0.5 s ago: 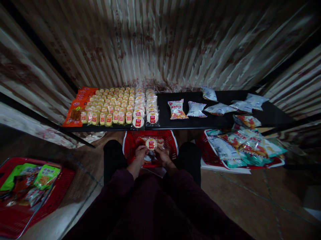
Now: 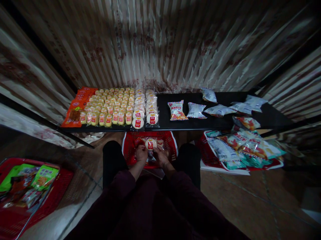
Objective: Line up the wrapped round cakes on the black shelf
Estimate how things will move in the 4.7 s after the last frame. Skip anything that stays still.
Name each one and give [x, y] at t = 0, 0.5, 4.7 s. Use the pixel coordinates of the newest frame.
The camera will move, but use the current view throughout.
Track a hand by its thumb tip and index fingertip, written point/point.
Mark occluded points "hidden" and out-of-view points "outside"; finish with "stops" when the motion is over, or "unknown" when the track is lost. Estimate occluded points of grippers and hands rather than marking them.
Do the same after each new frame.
right hand: [153, 148]/[153, 144] [152, 148]/[153, 144] [162, 144]/[159, 143]

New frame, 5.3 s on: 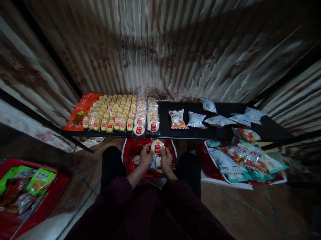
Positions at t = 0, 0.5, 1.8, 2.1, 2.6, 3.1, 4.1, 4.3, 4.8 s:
wrapped round cake with red label: [157, 147] [157, 140] [154, 135] [156, 133] [152, 133] [151, 132] [152, 130] stops
left hand: [153, 152]/[152, 146] [153, 145]/[153, 139] [150, 138]/[150, 134] [151, 138]/[151, 133] [146, 139]/[145, 133] [143, 139]/[143, 132] [143, 135]/[144, 130] [145, 135]/[146, 130] [147, 134]/[148, 132]
right hand: [163, 148]/[160, 148] [163, 142]/[160, 142] [159, 136]/[158, 134] [161, 134]/[160, 132] [158, 134]/[156, 132] [157, 133]/[156, 131] [157, 130]/[157, 129] stops

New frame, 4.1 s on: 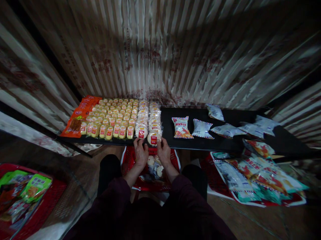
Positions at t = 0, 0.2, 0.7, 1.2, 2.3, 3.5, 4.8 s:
left hand: [144, 144]/[145, 139] [146, 144]/[147, 139] [148, 144]/[149, 140] [150, 143]/[150, 136] [150, 140]/[151, 133] [151, 142]/[151, 135] [151, 143]/[153, 137]
right hand: [159, 140]/[159, 137] [159, 140]/[158, 138] [161, 141]/[160, 138] [161, 139]/[161, 137] [160, 137]/[161, 134] [159, 137]/[161, 132] [158, 139]/[164, 131]

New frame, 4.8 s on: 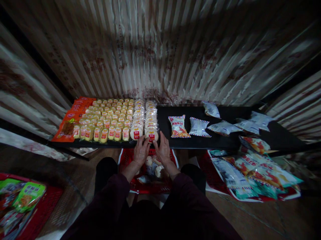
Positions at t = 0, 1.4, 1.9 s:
right hand: [155, 141]/[160, 132] [152, 145]/[151, 136] [153, 150]/[152, 140]

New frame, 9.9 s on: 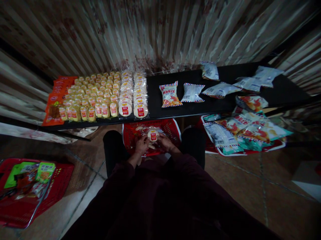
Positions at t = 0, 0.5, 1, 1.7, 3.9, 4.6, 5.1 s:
left hand: [148, 139]/[149, 137] [149, 136]/[150, 136] [149, 135]/[150, 135] [150, 135]/[149, 131] [151, 134]/[153, 132] stops

